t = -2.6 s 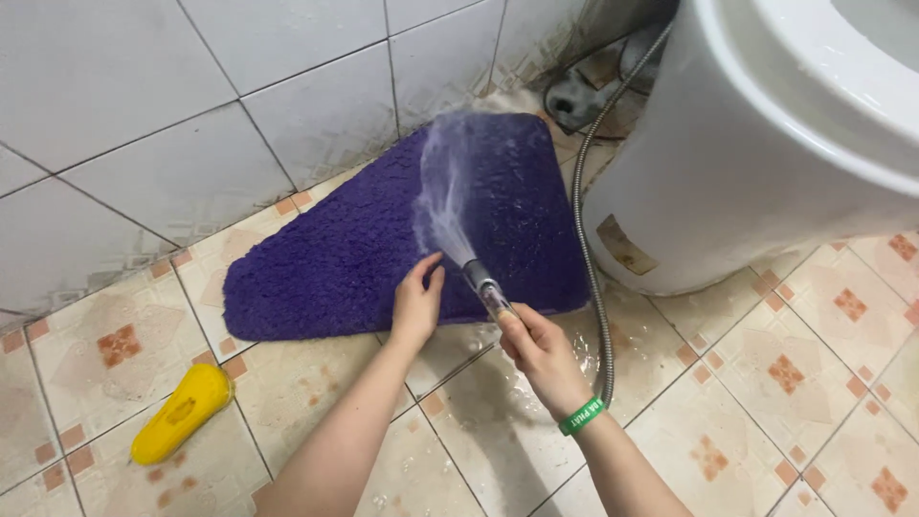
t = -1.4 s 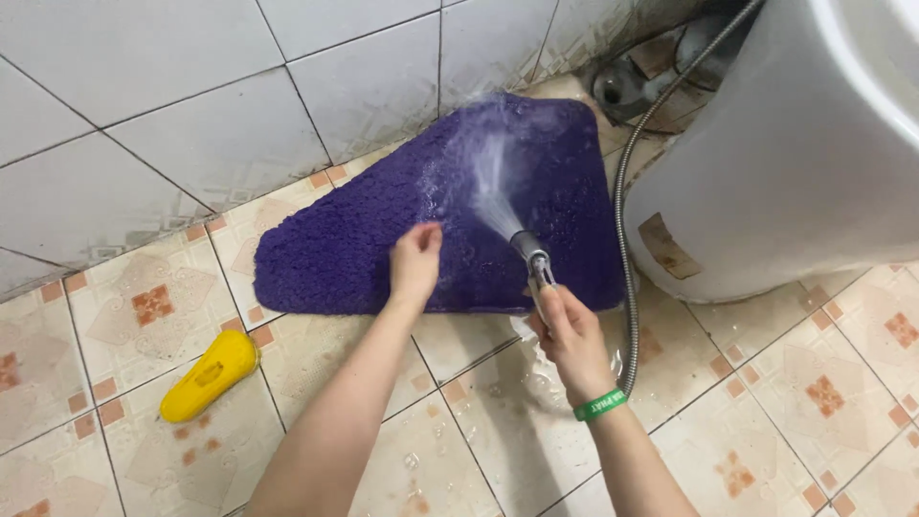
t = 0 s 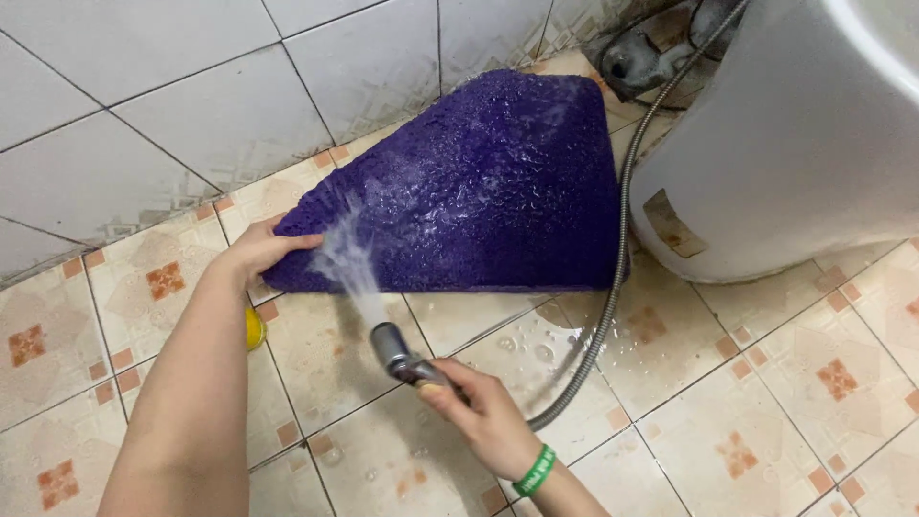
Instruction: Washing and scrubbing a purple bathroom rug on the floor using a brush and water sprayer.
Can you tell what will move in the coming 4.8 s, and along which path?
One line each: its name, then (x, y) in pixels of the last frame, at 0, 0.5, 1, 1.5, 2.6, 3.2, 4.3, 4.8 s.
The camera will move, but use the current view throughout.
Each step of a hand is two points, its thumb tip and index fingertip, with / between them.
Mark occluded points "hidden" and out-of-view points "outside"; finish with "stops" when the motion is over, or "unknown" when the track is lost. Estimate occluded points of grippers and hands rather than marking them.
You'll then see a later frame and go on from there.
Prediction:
purple bathroom rug: (471, 201) (462, 198) (461, 198) (465, 202) (465, 202) (465, 202) (434, 209) (429, 212)
chrome handheld water sprayer: (409, 366) (409, 366) (365, 372) (470, 365) (605, 325) (566, 292) (622, 308) (624, 322)
left hand: (322, 241)/(315, 230) (289, 248)/(283, 248) (253, 226)/(280, 237) (348, 242)/(323, 210) (479, 262)/(470, 217) (477, 262)/(466, 220) (459, 252)/(452, 233) (524, 245)/(514, 206)
right hand: (426, 389)/(418, 380) (419, 392)/(415, 373) (376, 399)/(376, 390) (483, 394)/(477, 373) (621, 358)/(609, 352) (568, 332)/(554, 321) (640, 337)/(618, 352) (640, 349)/(620, 355)

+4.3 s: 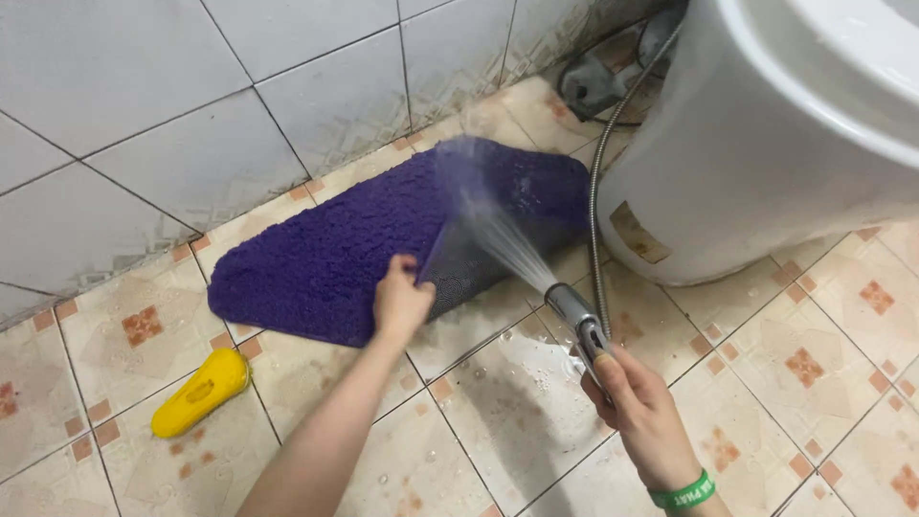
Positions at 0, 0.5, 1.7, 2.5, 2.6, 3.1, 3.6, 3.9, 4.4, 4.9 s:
purple bathroom rug: (402, 241) (397, 245) (372, 265) (374, 267) (375, 270) (395, 292) (410, 302) (410, 302) (410, 303) (446, 310)
chrome handheld water sprayer: (587, 330) (592, 343) (593, 327) (544, 277) (525, 271) (525, 294) (545, 358) (507, 384) (478, 379) (624, 388)
left hand: (430, 282)/(421, 264) (493, 270)/(481, 232) (476, 273)/(431, 226) (475, 283)/(452, 249) (474, 286)/(446, 251) (485, 331)/(464, 318) (476, 313)/(459, 272) (465, 307)/(440, 255) (365, 238)/(321, 232) (432, 288)/(433, 285)
right hand: (607, 358)/(588, 374) (608, 369)/(591, 375) (613, 350)/(584, 355) (565, 303)/(542, 319) (546, 291)/(526, 313) (547, 315)/(526, 331) (554, 393)/(554, 373) (521, 409)/(527, 381) (492, 412)/(492, 381) (642, 426)/(622, 399)

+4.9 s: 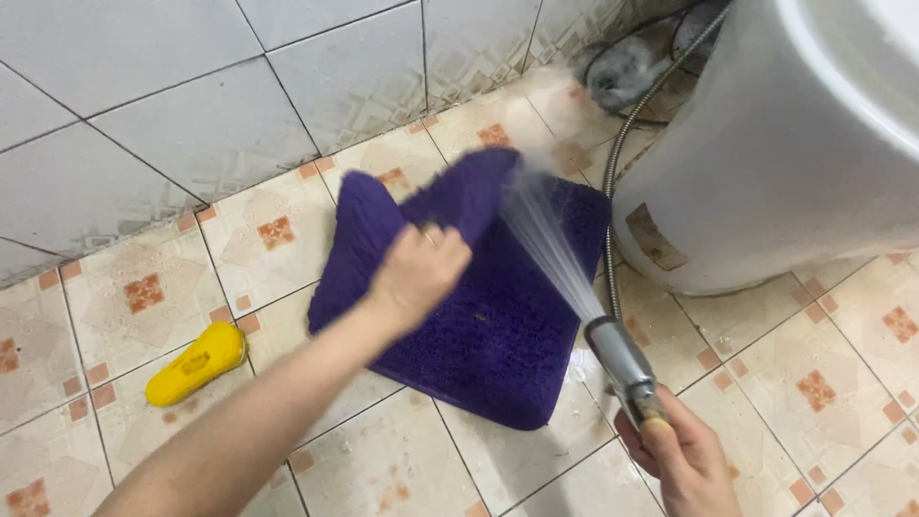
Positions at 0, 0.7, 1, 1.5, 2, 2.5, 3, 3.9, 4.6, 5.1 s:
purple bathroom rug: (459, 287) (455, 287) (457, 282) (464, 288) (447, 283) (374, 276) (363, 281) (357, 299) stops
chrome handheld water sprayer: (632, 381) (590, 387) (593, 389) (535, 374) (608, 340) (534, 402) (468, 451) (551, 433) (627, 403) (625, 354)
left hand: (447, 265)/(449, 261) (348, 210)/(334, 213) (372, 245)/(335, 235) (366, 281)/(342, 287) (309, 204)/(299, 204) (179, 257)/(166, 284) (183, 329)/(149, 319) (447, 257)/(428, 231) (493, 252)/(468, 223) (498, 252)/(501, 230)
right hand: (647, 418)/(628, 390) (611, 421)/(589, 400) (618, 420)/(587, 405) (564, 399)/(536, 389) (632, 374)/(580, 379) (554, 438)/(548, 400) (488, 488)/(479, 441) (578, 461)/(571, 417) (656, 424)/(633, 376) (655, 380)/(635, 336)

